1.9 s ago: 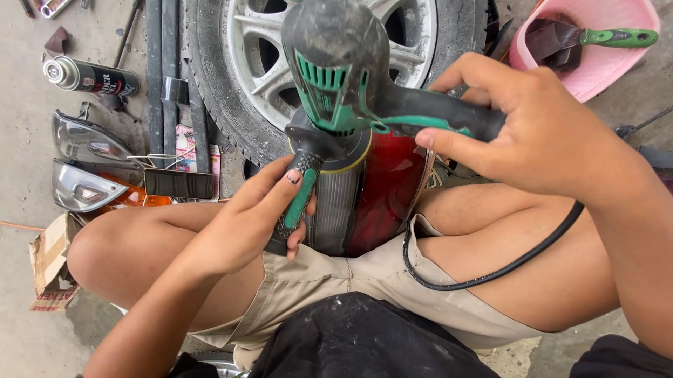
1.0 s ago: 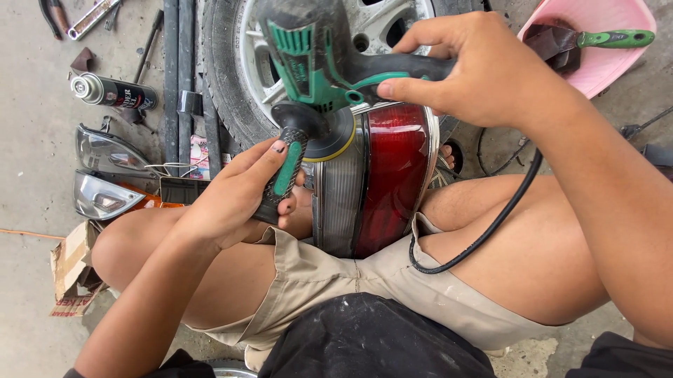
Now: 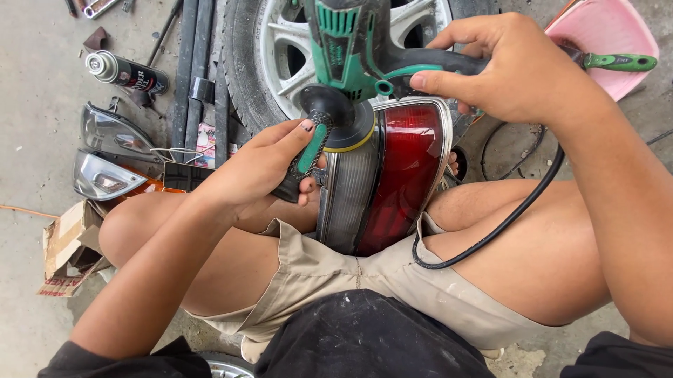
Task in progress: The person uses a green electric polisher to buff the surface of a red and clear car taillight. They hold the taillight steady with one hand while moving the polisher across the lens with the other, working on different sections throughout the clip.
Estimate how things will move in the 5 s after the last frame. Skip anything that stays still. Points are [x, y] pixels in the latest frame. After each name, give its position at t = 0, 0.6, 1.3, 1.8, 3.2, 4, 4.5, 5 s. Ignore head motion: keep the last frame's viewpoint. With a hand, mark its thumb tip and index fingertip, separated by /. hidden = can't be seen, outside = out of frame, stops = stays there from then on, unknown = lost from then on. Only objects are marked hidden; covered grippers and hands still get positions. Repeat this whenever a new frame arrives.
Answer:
green and black electric polisher: [347, 55] [351, 51] [345, 162] [330, 257] [423, 212] [488, 140] [497, 97] [484, 71]
left hand: [311, 119]/[320, 143] [314, 119]/[322, 141] [340, 231]/[330, 202] [338, 287]/[336, 277] [390, 260]/[379, 245] [440, 221]/[435, 203] [446, 181]/[440, 176] [441, 152]/[438, 150]
right hand: [416, 84]/[428, 69] [418, 82]/[431, 74] [410, 200]/[422, 183] [398, 299]/[403, 252] [472, 254]/[483, 232] [548, 198]/[571, 203] [562, 151]/[558, 147] [551, 119]/[540, 112]

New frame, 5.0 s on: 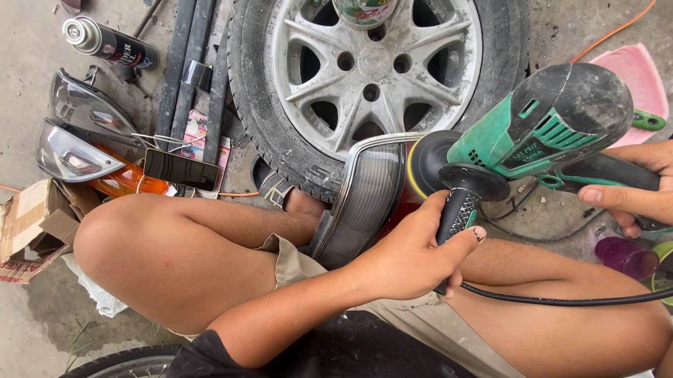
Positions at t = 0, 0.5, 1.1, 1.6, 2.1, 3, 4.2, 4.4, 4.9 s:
green and black electric polisher: [526, 136] [516, 111] [484, 86] [473, 108] [501, 112] [497, 151] [443, 281] [483, 278] [526, 214]
left hand: [482, 233]/[471, 218] [484, 193]/[468, 197] [438, 157]/[429, 168] [417, 178]/[407, 199] [434, 172]/[417, 196] [435, 236]/[433, 223] [385, 320]/[380, 271] [417, 322]/[409, 263] [463, 280]/[479, 215]
right hand: [580, 191]/[567, 178] [580, 163]/[566, 157] [524, 151]/[553, 177] [496, 175]/[525, 212] [511, 174]/[528, 214] [536, 204]/[560, 242] [476, 343]/[472, 319] [543, 335]/[493, 273] [528, 291]/[538, 254]

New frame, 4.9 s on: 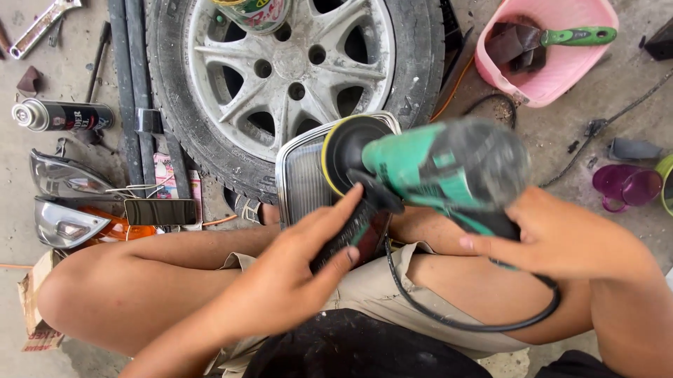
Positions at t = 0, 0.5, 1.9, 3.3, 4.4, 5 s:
green and black electric polisher: [426, 168] [412, 80] [418, 184] [413, 192] [411, 102] [382, 108]
left hand: [355, 253]/[361, 183] [335, 171]/[345, 118] [344, 275]/[353, 205] [337, 265]/[343, 203] [336, 180]/[344, 127] [311, 187]/[321, 134]
right hand: [463, 246]/[470, 205] [472, 149]/[484, 173] [461, 251]/[476, 272] [446, 262]/[480, 271] [443, 142]/[520, 151] [417, 148]/[496, 158]

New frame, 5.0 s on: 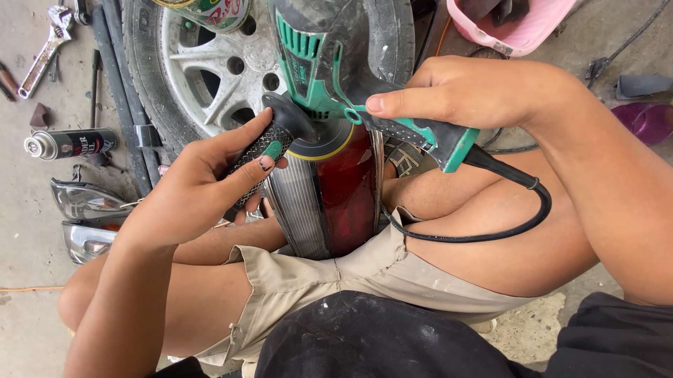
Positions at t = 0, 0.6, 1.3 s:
green and black electric polisher: [321, 71] [364, 94] [355, 236]
left hand: [266, 162]/[275, 110] [298, 194]/[303, 133] [286, 295]/[294, 239]
right hand: [365, 107]/[444, 102] [413, 156]/[483, 157] [397, 313]/[416, 290]

